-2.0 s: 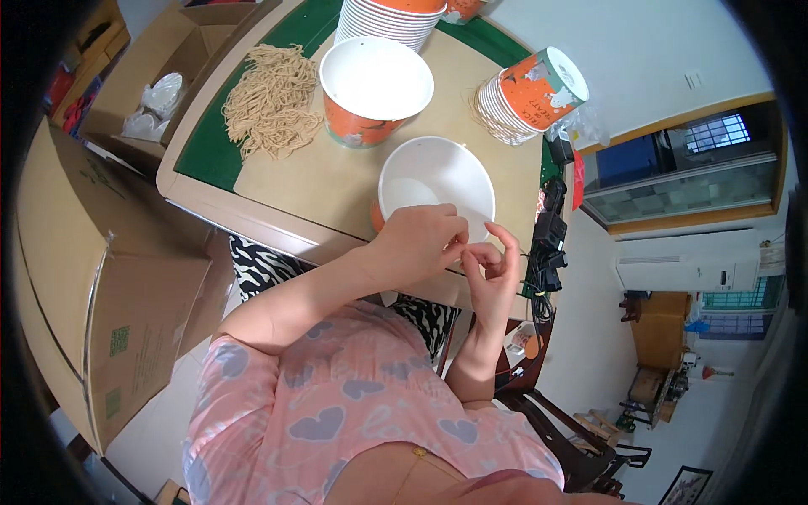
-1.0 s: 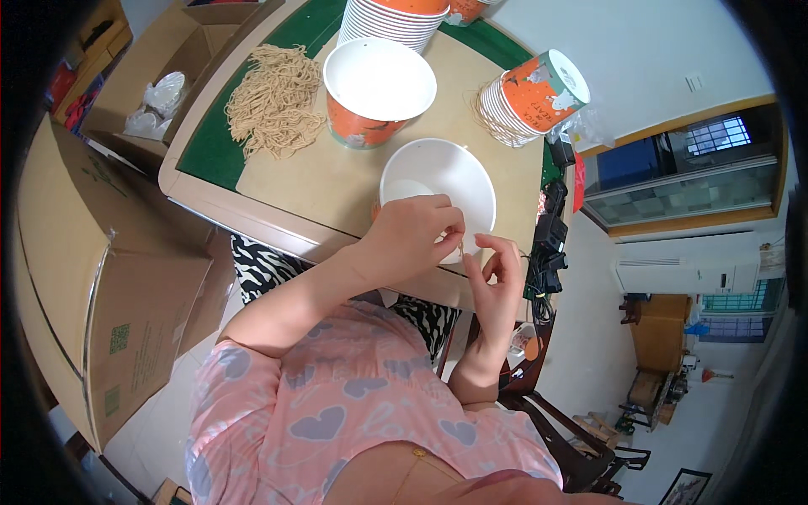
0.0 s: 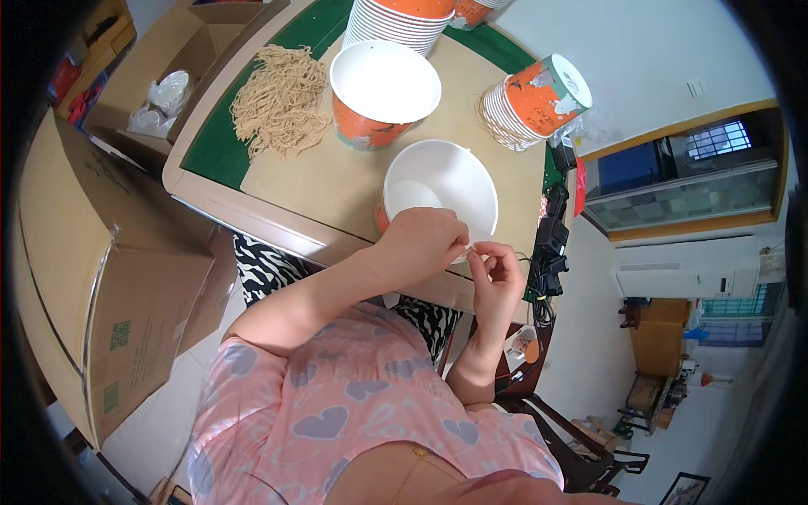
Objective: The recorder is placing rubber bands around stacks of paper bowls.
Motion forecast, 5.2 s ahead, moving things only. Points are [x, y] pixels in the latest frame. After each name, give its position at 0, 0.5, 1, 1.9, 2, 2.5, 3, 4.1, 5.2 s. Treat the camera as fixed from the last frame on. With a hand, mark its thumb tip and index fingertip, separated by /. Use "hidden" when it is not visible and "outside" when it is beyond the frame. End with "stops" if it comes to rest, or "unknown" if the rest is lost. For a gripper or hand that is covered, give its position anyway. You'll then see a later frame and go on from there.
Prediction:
piece of tan twine: [468, 250] [473, 250] [475, 251] [477, 257] [478, 257] [477, 259] [459, 266] [464, 257] [388, 256]
left hand: [460, 247]/[456, 246] [463, 250]/[460, 247] [462, 251]/[457, 245] [463, 254]/[458, 253] [462, 253]/[458, 252] [464, 255]/[458, 255] [461, 248]/[437, 253] [477, 254]/[472, 254] [470, 248]/[460, 250]
right hand: [468, 256]/[476, 247] [472, 257]/[481, 250] [476, 256]/[483, 251] [490, 265]/[495, 260] [492, 267]/[503, 256] [481, 265]/[482, 265] [468, 270]/[474, 269] [462, 264]/[469, 261] [452, 257]/[456, 258]

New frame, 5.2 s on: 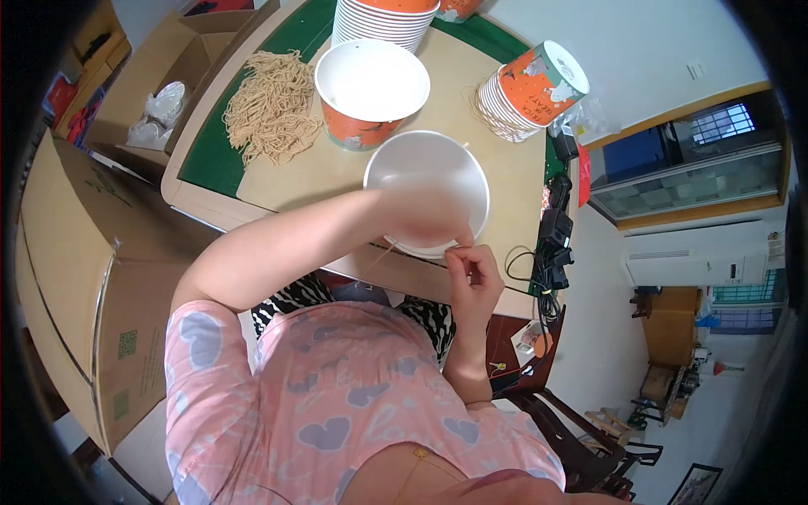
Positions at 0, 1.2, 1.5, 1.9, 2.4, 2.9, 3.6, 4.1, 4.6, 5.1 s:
orange paper bowl with white interior: [427, 187] [416, 195] [417, 196] [417, 199] [417, 199] [417, 199] [417, 199] [420, 199] [419, 198] [412, 196]
piece of tan twine: [384, 256] [445, 252] [462, 251] [456, 250] [452, 249] [448, 247] [446, 251] [451, 248] [446, 249] [429, 240]
left hand: [467, 244]/[457, 247] [457, 256]/[455, 249] [458, 251]/[453, 244] [455, 255]/[451, 249] [455, 255]/[452, 251] [443, 245]/[440, 237] [438, 253]/[458, 234] [439, 252]/[440, 246] [434, 251]/[440, 242] [426, 242]/[436, 226]
right hand: [449, 254]/[453, 255] [461, 258]/[460, 247] [464, 257]/[462, 249] [467, 253]/[462, 248] [465, 252]/[461, 247] [449, 255]/[453, 244] [453, 252]/[471, 237] [452, 253]/[469, 236] [451, 252]/[467, 237] [438, 250]/[444, 241]

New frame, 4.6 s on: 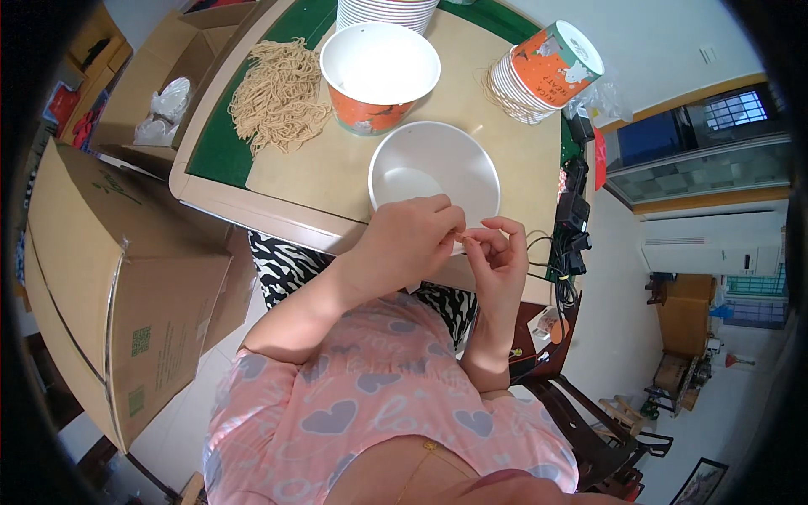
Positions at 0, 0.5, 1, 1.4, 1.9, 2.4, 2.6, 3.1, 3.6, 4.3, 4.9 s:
piece of tan twine: [462, 235] [444, 226] [446, 224] [440, 223] [439, 222] [442, 223] [444, 221] [447, 219] [454, 213] [465, 234] [457, 218]
left hand: [450, 237]/[455, 228] [441, 228]/[451, 212] [442, 225]/[460, 197] [446, 216]/[452, 205] [447, 218]/[447, 212] [448, 216]/[446, 209] [448, 217]/[447, 210] [448, 215]/[445, 209] [444, 205]/[441, 200] [454, 227]/[453, 222] [436, 206]/[437, 198]
right hand: [468, 238]/[484, 222] [454, 236]/[460, 227] [457, 229]/[460, 223] [460, 230]/[463, 224] [455, 228]/[463, 224] [457, 227]/[463, 222] [460, 225]/[464, 219] [457, 223]/[463, 219] [458, 223]/[462, 217] [463, 238]/[473, 235] [462, 245]/[468, 244]

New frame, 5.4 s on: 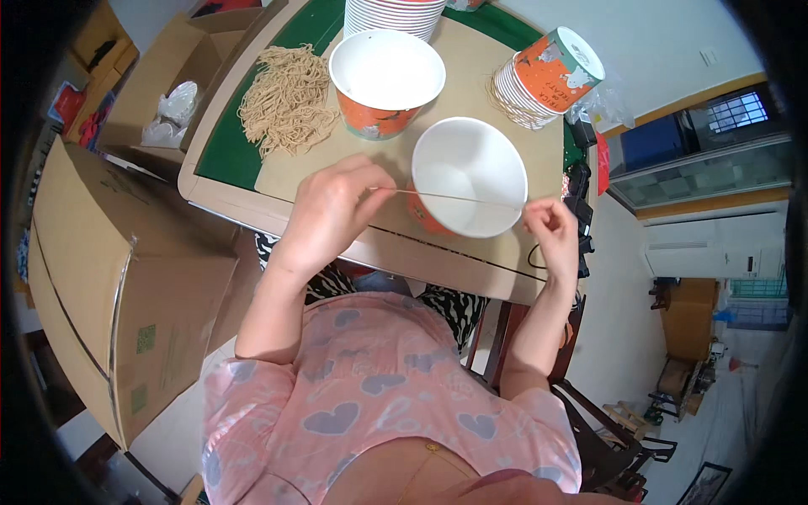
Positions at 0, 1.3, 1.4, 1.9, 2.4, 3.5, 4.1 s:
orange paper bowl with white interior: [466, 179] [467, 161] [464, 158] [462, 160] [453, 171] [437, 170] [443, 167]
piece of tan twine: [444, 197] [456, 147] [456, 144] [455, 170] [442, 175] [408, 174] [406, 165]
left hand: [387, 195]/[388, 186] [442, 215]/[460, 204] [453, 219]/[469, 207] [438, 268]/[452, 253] [419, 270]/[422, 266] [450, 256]/[440, 260] [451, 249]/[460, 234]
right hand: [524, 212]/[525, 211] [484, 252]/[480, 243] [486, 254]/[485, 243] [464, 247]/[444, 244] [491, 237]/[473, 237] [452, 264]/[449, 256] [462, 250]/[464, 248]

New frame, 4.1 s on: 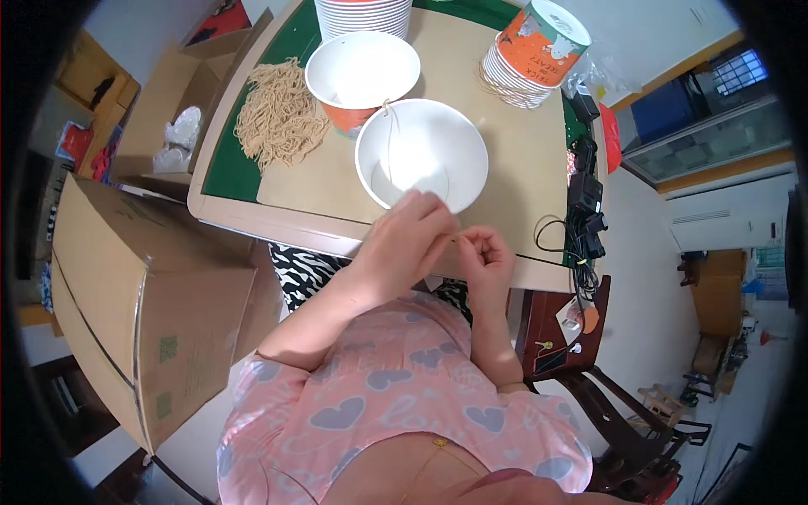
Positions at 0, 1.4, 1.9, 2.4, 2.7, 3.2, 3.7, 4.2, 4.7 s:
piece of tan twine: [389, 162] [400, 131] [395, 139] [393, 144] [392, 145] [400, 142] [394, 153] stops
left hand: [441, 239]/[448, 223] [446, 197]/[455, 191] [458, 195]/[456, 195] [460, 187]/[456, 183] [467, 194]/[467, 174] [466, 185]/[468, 154] [477, 204]/[473, 200] stops
right hand: [459, 240]/[460, 237] [457, 208]/[455, 209] [468, 210]/[469, 204] [471, 202]/[488, 179] [470, 196]/[488, 171] [474, 199]/[489, 175] [502, 194]/[514, 179] [500, 199]/[500, 177] [502, 194]/[504, 189]

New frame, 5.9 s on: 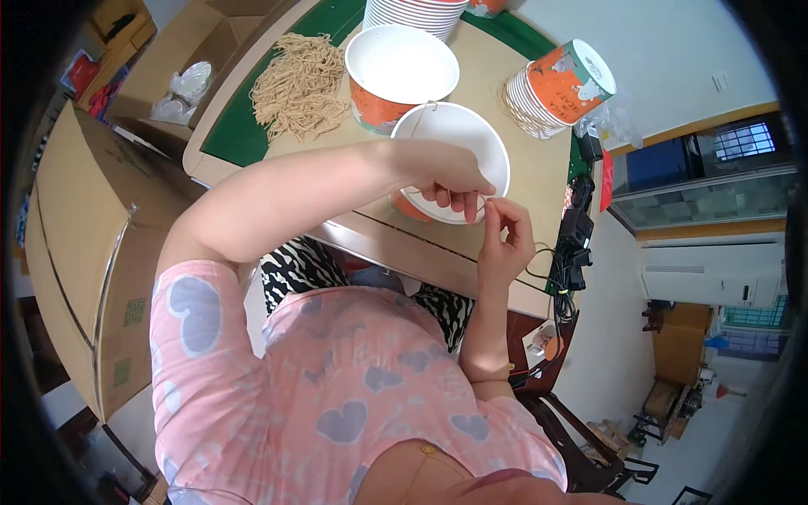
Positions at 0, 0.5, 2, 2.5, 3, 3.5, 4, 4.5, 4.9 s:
orange paper bowl with white interior: [449, 162] [437, 170] [423, 173] [420, 172] [414, 176] stops
piece of tan twine: [415, 191] [407, 205] [380, 176] [375, 175] [375, 180] [374, 177] [373, 175] stops
left hand: [487, 193]/[467, 213] [476, 214]/[466, 212] [468, 232]/[464, 227] [467, 224]/[466, 216] [462, 232]/[459, 228] [461, 227]/[457, 221] [458, 224]/[452, 218] [442, 215]/[439, 209] [449, 224]/[444, 217]
right hand: [487, 206]/[492, 208] [471, 223]/[478, 222] [474, 232]/[474, 228] [474, 234]/[474, 231] [472, 233]/[469, 229] [465, 235]/[468, 228] [466, 229]/[469, 224] [448, 230]/[464, 209] [451, 230]/[466, 210]

